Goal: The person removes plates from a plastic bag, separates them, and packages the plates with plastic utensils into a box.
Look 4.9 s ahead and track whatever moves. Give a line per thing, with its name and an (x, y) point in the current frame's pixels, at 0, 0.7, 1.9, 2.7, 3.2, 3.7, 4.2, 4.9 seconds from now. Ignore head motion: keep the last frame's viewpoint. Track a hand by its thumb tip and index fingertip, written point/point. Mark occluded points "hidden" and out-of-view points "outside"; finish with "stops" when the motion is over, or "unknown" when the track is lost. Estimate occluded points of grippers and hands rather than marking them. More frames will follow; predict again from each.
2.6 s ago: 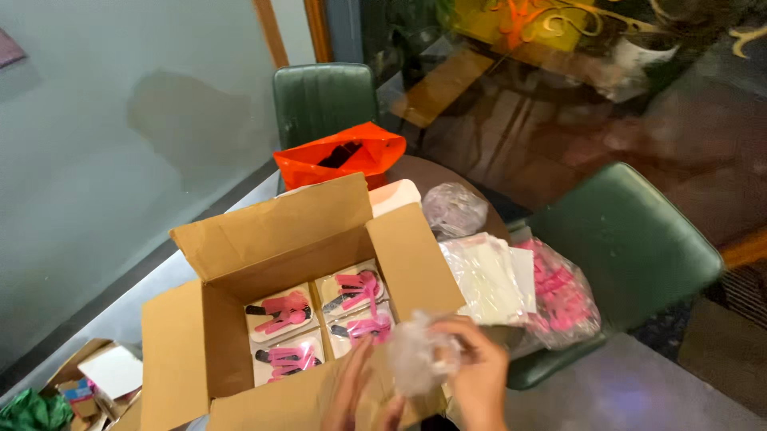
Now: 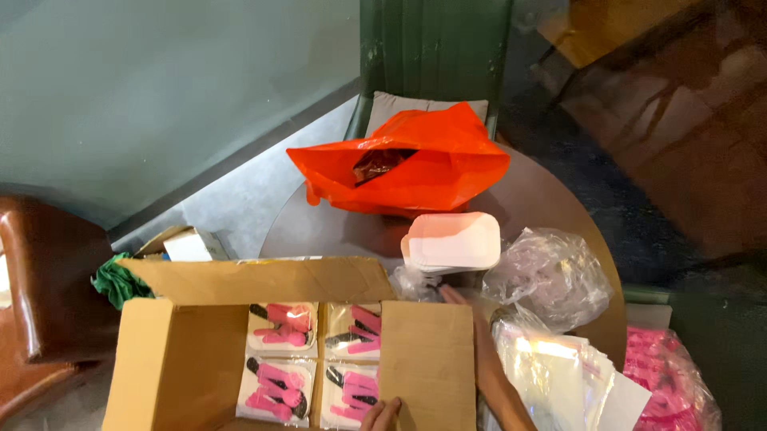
stack of white paper plates: (454, 239) (454, 239) (439, 240) (465, 240) outside outside outside outside
left hand: (407, 411)/(395, 400) outside/(424, 426) outside/(428, 423) outside/(427, 418) outside/(298, 397) outside/(206, 419) outside/(199, 424) outside/(183, 429)
right hand: (449, 306)/(445, 286) (554, 392)/(579, 378) (468, 265)/(441, 212) (475, 273)/(472, 207) outside/(357, 426) outside outside outside

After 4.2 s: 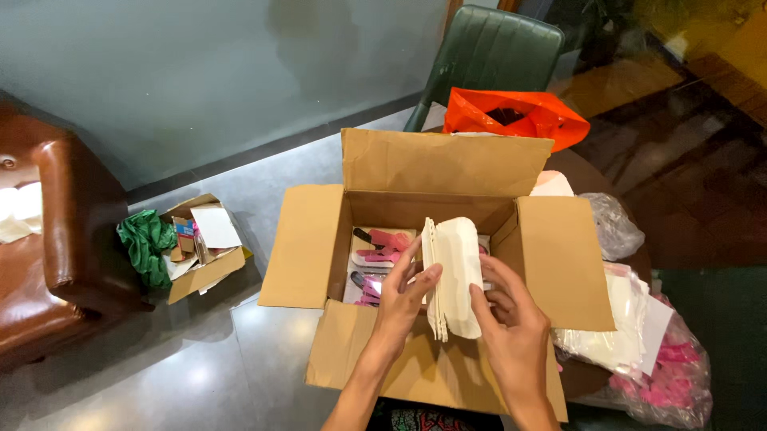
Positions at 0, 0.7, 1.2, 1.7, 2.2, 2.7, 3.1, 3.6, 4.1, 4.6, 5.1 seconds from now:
stack of white paper plates: (452, 278) (436, 278) (446, 280) (439, 282) (439, 281) (442, 279) (437, 279) (444, 280) (434, 279) (435, 281) (440, 282)
right hand: (473, 289)/(481, 259) (446, 299)/(445, 276) (463, 291)/(467, 285) (442, 297)/(447, 274) (450, 296)/(452, 274) (462, 291)/(463, 280) (445, 297)/(446, 276) (466, 287)/(471, 261) (448, 291)/(461, 260) (455, 289)/(455, 267) (458, 289)/(466, 262)

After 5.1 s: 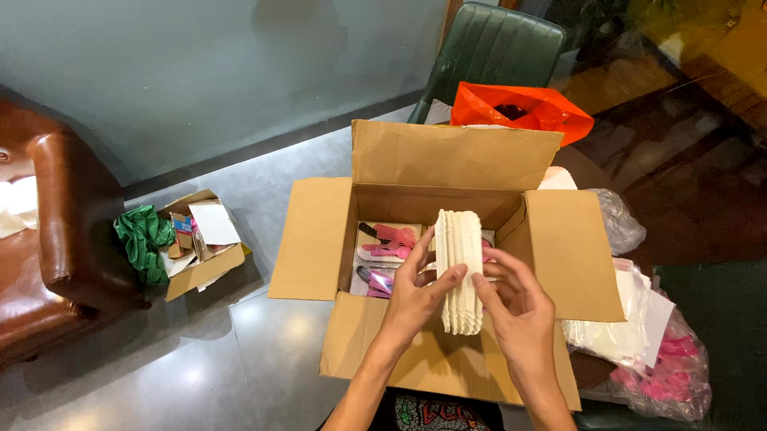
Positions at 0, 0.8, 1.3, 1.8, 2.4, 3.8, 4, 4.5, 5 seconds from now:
right hand: (475, 279)/(482, 252) (471, 287)/(478, 264) (474, 283)/(477, 263) (466, 281)/(463, 267) (458, 286)/(467, 263) (460, 294)/(475, 259) (458, 297)/(474, 258) (464, 297)/(476, 257) (465, 300)/(479, 256)

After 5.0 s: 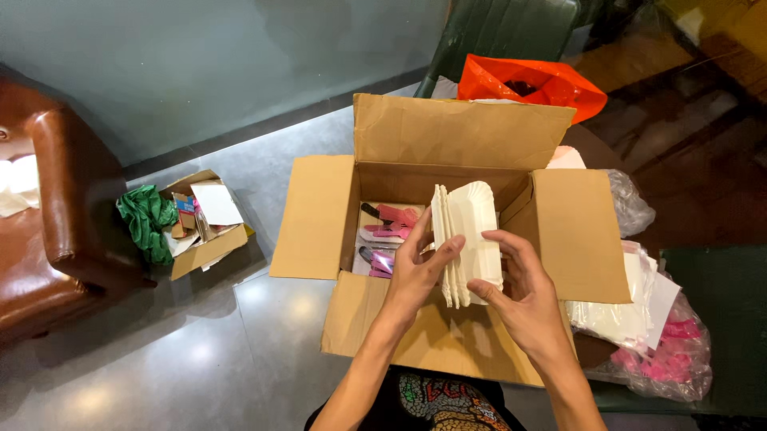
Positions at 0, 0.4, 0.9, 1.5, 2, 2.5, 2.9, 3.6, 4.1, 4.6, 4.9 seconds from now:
left hand: (459, 237)/(444, 200) (463, 238)/(446, 197) (463, 243)/(440, 198) (460, 243)/(438, 197) (466, 245)/(424, 198) (471, 252)/(429, 197) (472, 253)/(433, 201) (469, 248)/(438, 201) (463, 242)/(437, 202) (465, 246)/(438, 206) (467, 247)/(439, 202)
right hand: (469, 280)/(484, 235) (470, 276)/(484, 235) (473, 272)/(489, 235) (474, 271)/(488, 236) (469, 276)/(468, 243) (471, 272)/(471, 266) (480, 274)/(480, 272) (485, 260)/(481, 238) (466, 273)/(476, 240) (469, 277)/(483, 240) (489, 271)/(490, 244)

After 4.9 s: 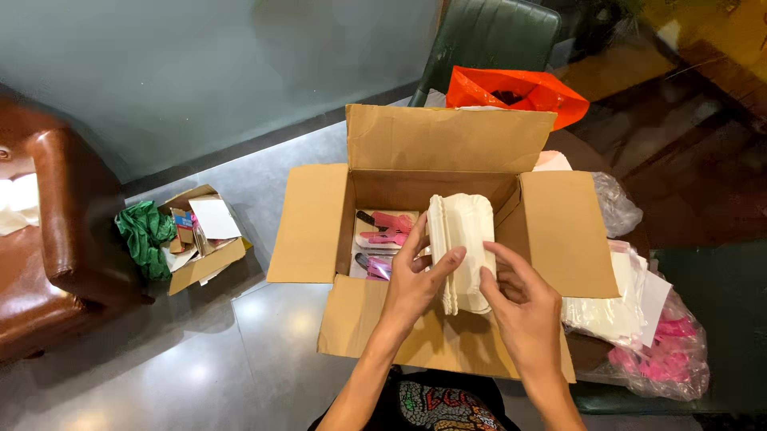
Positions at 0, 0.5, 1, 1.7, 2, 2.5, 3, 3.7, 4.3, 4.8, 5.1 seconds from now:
stack of white paper plates: (463, 253) (457, 254) (458, 251) (456, 249) (460, 250) (465, 251) (459, 253) (452, 251) (458, 253) (469, 254) (462, 290)
thin stack of white paper plates: hidden hidden hidden hidden hidden hidden hidden hidden hidden (420, 252) (337, 255)
left hand: (459, 248)/(432, 207) (459, 252)/(433, 211) (457, 247)/(429, 211) (451, 246)/(425, 210) (456, 245)/(437, 207) (463, 247)/(431, 211) (455, 245)/(431, 202) (452, 247)/(429, 209) (457, 249)/(428, 211) (441, 247)/(405, 214) (333, 238)/(325, 215)
right hand: (482, 272)/(482, 246) (465, 274)/(465, 254) (458, 276)/(466, 252) (463, 272)/(467, 247) (469, 273)/(472, 248) (475, 269)/(477, 243) (483, 275)/(474, 250) (451, 282)/(457, 253) (480, 275)/(475, 262) (484, 272)/(505, 232) (484, 325)/(469, 301)

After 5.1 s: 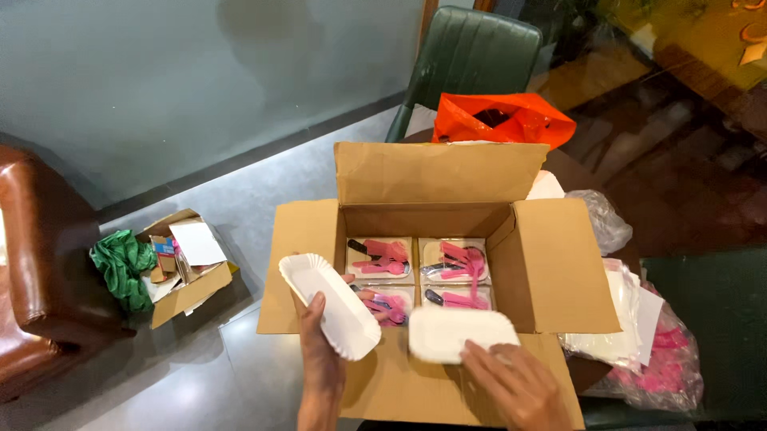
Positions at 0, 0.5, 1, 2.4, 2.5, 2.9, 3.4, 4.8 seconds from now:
stack of white paper plates: (461, 335) (467, 356) stops
thin stack of white paper plates: (330, 305) (414, 305) (582, 307) (544, 185) stops
clear plastic packaging sleeve: hidden hidden hidden (592, 306) (592, 306) (607, 307) (652, 322) (551, 365)
left hand: (325, 295)/(315, 263) (426, 315)/(381, 252) (469, 329)/(474, 305) (661, 424)/(661, 418) outside (696, 392)/(697, 383) (605, 285)/(581, 263) (532, 291)/(548, 290)
right hand: (486, 376)/(470, 351) (470, 390)/(467, 376) (622, 330)/(620, 323) (621, 296)/(622, 291) (623, 294)/(624, 289) (647, 299)/(647, 298) (680, 303)/(677, 299) (555, 308)/(555, 286)

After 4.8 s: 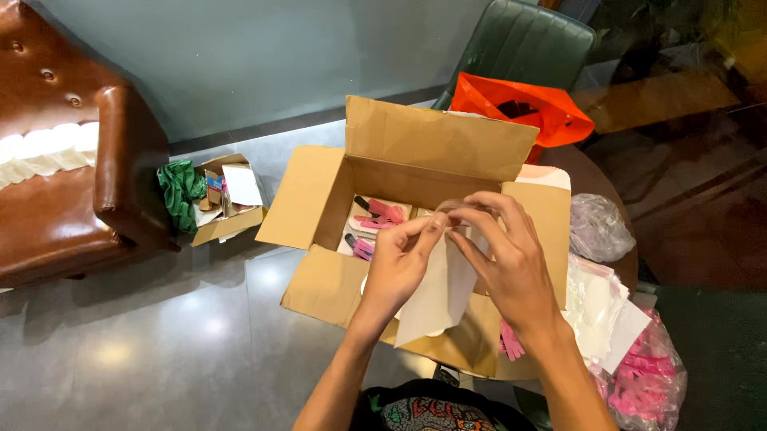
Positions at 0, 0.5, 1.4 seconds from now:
clear plastic packaging sleeve: (439, 278) (443, 262) (457, 251)
left hand: (442, 221)/(456, 223) (442, 214)/(468, 219) (461, 214)/(458, 193)
right hand: (451, 232)/(450, 211) (446, 237)/(447, 223) (478, 237)/(470, 231)

